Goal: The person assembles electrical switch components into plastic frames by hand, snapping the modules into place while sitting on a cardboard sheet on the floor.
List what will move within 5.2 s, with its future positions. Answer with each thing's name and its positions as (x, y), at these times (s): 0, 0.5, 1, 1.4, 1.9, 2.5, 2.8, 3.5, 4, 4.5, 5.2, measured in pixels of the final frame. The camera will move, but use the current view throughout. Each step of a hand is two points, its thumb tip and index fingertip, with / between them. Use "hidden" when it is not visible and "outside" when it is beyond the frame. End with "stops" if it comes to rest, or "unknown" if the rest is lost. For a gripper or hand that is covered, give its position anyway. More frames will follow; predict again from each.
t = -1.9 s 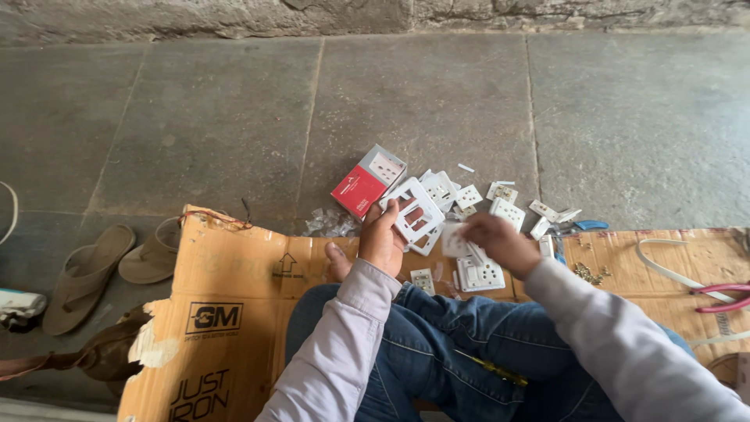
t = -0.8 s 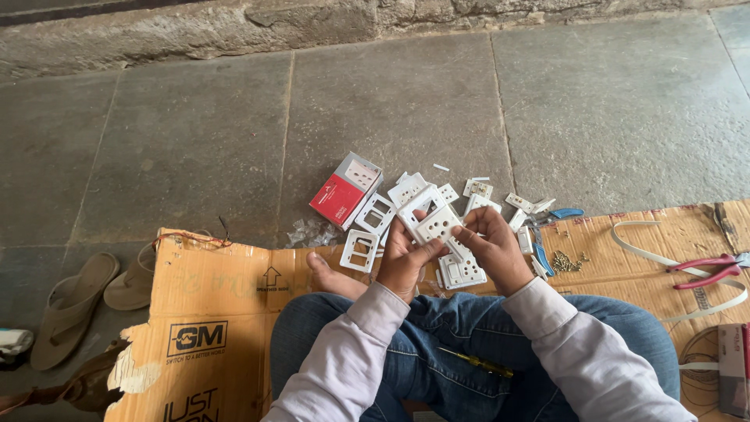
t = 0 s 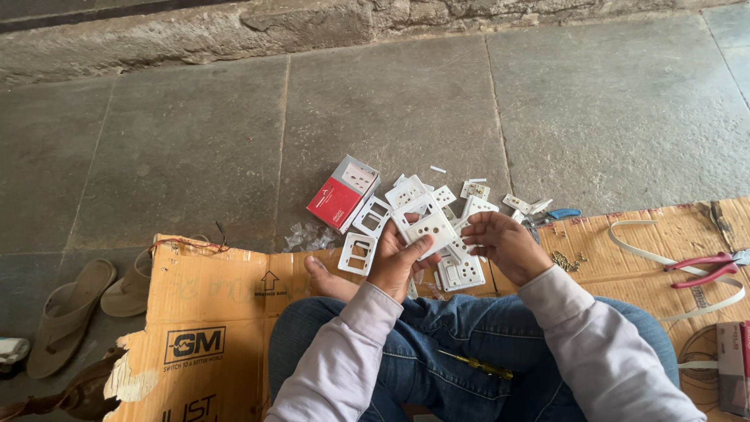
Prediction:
white plastic switch frame: (424, 226) (429, 229) (425, 228) (416, 231) (424, 231) (444, 227) (448, 227) (444, 232) (439, 232) (441, 231) (444, 230)
white socket module: (431, 234) (436, 238) (429, 239) (420, 243) (428, 237) (450, 237) (450, 239) (446, 243) (442, 243) (447, 242) (456, 236)
left hand: (428, 238)/(416, 218) (435, 246)/(421, 217) (432, 247)/(420, 220) (420, 250)/(409, 220) (425, 245)/(417, 217) (454, 253)/(437, 213) (458, 256)/(444, 217) (452, 264)/(441, 227) (437, 261)/(434, 224) (436, 244)/(436, 223) (443, 249)/(440, 222)
right hand: (479, 231)/(470, 221) (468, 229)/(465, 222) (449, 242)/(443, 233) (538, 197)/(537, 194) (559, 248)/(563, 242) (491, 230)/(484, 226) (458, 248)/(455, 241) (449, 253)/(446, 249) (450, 247)/(455, 238) (465, 234)/(457, 216) (474, 229)/(463, 221)

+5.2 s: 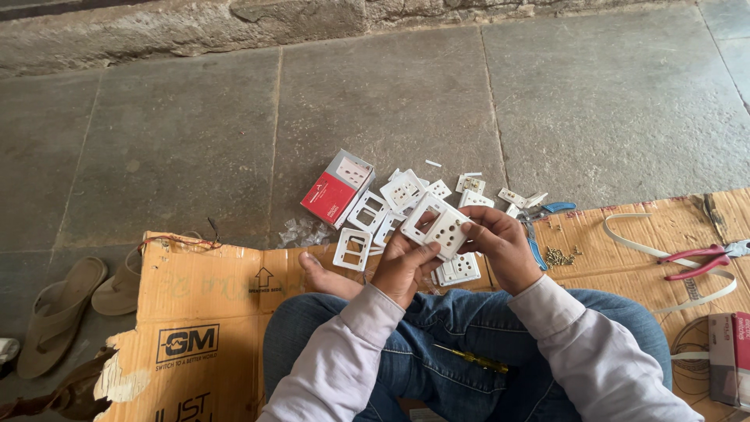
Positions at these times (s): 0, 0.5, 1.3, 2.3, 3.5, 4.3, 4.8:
white plastic switch frame: (437, 226) (438, 228) (435, 248) (445, 248) (411, 240) (414, 239) (418, 233)
white socket module: (449, 232) (450, 236) (442, 263) (452, 248) (417, 232) (419, 231) (422, 225)
left hand: (435, 245)/(433, 217) (443, 250)/(432, 220) (434, 242)/(435, 234) (460, 280)/(455, 244) (396, 227)/(402, 222) stops
right hand: (467, 224)/(456, 216) (464, 223)/(452, 217) (448, 245)/(442, 235) (468, 229)/(447, 225) (550, 246)/(556, 245) (554, 244)/(556, 249) (548, 211)/(556, 211)

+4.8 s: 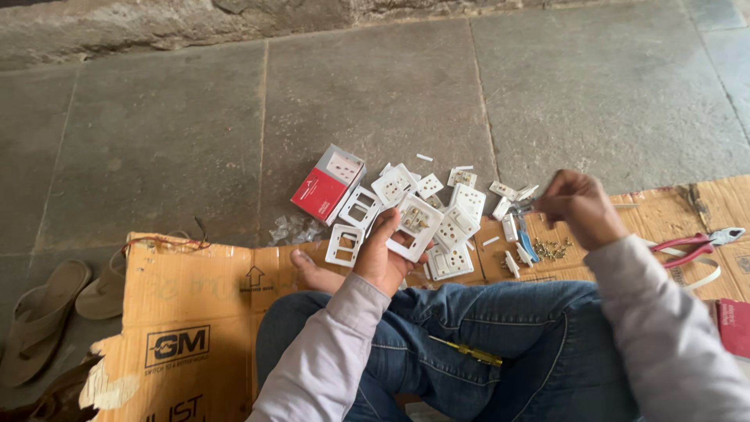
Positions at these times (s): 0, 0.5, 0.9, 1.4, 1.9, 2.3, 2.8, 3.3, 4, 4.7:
white plastic switch frame: (412, 227) (419, 229) (420, 233) (422, 236) (430, 244) (429, 245) (430, 245) (431, 246) (431, 247) (419, 235)
white socket module: (417, 219) (423, 220) (424, 225) (427, 228) (436, 237) (434, 237) (435, 239) (436, 238) (437, 238) (424, 228)
left hand: (392, 216)/(397, 212) (400, 215)/(405, 215) (405, 219)/(409, 218) (411, 222)/(413, 220) (410, 220)/(422, 221) (413, 225)/(421, 225) (415, 226)/(423, 226) (414, 225)/(421, 225) (415, 228)/(423, 227) (396, 215)/(420, 217)
right hand: (541, 204)/(549, 204) (443, 232)/(439, 225) (437, 235)/(443, 227) (439, 237)/(443, 229) (451, 224)/(448, 219) (435, 232)/(435, 224) (447, 227)/(439, 224) (456, 233)/(428, 229) (457, 228)/(431, 227) (445, 249)/(441, 235)

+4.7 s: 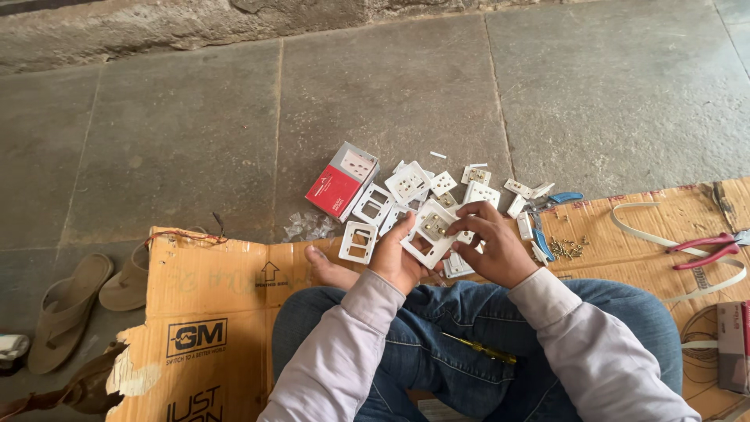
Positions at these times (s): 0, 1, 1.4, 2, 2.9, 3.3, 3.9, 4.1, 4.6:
white plastic switch frame: (430, 233) (428, 232) (429, 232) (442, 244) (444, 251) (446, 246) (444, 244) (445, 244) (413, 219)
white socket module: (435, 226) (434, 225) (435, 224) (450, 237) (453, 244) (454, 238) (452, 238) (452, 238) (418, 211)
left hand: (407, 213)/(431, 215) (403, 211)/(429, 210) (401, 209)/(430, 211) (419, 216)/(438, 218) (424, 222)/(446, 227) (424, 221)/(439, 219) (423, 222)/(434, 223) (424, 224)/(438, 222) (400, 226)/(407, 196)
right hand: (456, 247)/(452, 233) (449, 251)/(455, 235) (449, 248)/(451, 233) (445, 251)/(443, 222) (449, 256)/(449, 227) (446, 254)/(448, 224) (445, 250)/(445, 225) (452, 247)/(450, 225) (520, 190)/(516, 189)

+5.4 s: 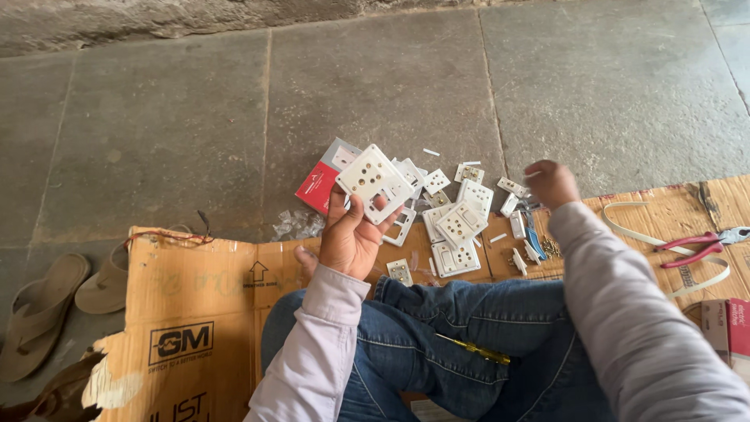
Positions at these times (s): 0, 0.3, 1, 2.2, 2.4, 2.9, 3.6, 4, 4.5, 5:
white plastic switch frame: (375, 184) (388, 190) (417, 210) (440, 217) (441, 224) (426, 225) (433, 229) (434, 232) (442, 224) (444, 219)
white socket module: (369, 175) (384, 182) (418, 202) (442, 209) (444, 214) (429, 216) (437, 220) (439, 222) (446, 216) (448, 212)
white rocker switch module: (510, 204) (510, 204) (495, 200) (442, 242) (449, 238) (443, 236) (450, 240) (449, 241) (443, 244) (437, 249)
left hand: (357, 199)/(354, 174) (386, 205)/(371, 178) (420, 221)/(400, 182) (439, 235)/(422, 191) (436, 240)/(425, 197) (429, 242)/(417, 198) (433, 247)/(424, 202) (434, 248)/(427, 202) (444, 243)/(430, 196) (455, 243)/(427, 191)
right hand: (530, 181)/(526, 175) (512, 205)/(520, 195) (489, 211)/(502, 189) (458, 234)/(464, 223) (481, 224)/(479, 219) (576, 236)/(574, 232) (555, 230)/(548, 224) (545, 241)/(544, 242) (548, 201)/(543, 203) (468, 243)/(463, 239)

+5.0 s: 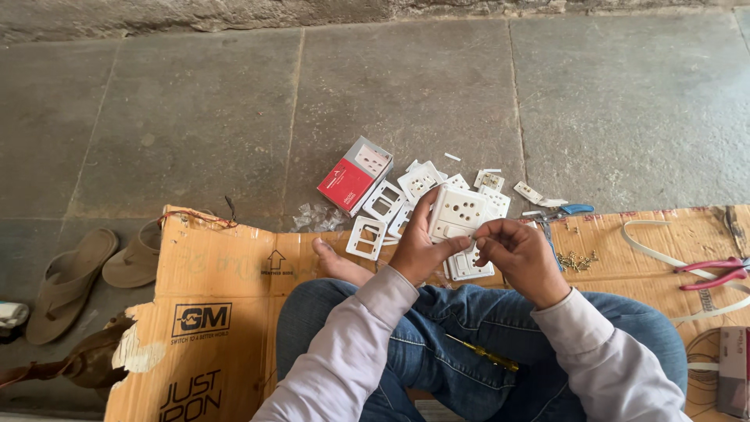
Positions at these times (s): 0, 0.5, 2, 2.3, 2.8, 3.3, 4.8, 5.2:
white plastic switch frame: (458, 217) (466, 219) (467, 235) (470, 237) (467, 236) (469, 238) (481, 233) (482, 235)
white socket module: (463, 210) (471, 212) (472, 222) (473, 223) (473, 227) (473, 230) (486, 224) (488, 226)
white rocker switch module: (454, 231) (460, 235) (460, 245) (461, 249) (462, 246) (464, 252) (471, 241) (472, 242)
left hand: (468, 241)/(443, 188) (476, 250)/(449, 188) (471, 266)/(460, 205) (469, 271)/(462, 212) (454, 254)/(460, 206) (451, 241)/(458, 207) (489, 264)/(473, 234) (485, 256)/(471, 233)
right hand: (481, 243)/(475, 238) (477, 241)/(478, 238) (463, 255)/(470, 247) (461, 253)/(476, 244) (503, 215)/(499, 208) (502, 217)/(487, 217) (513, 211)/(510, 216) (510, 213)/(510, 223)

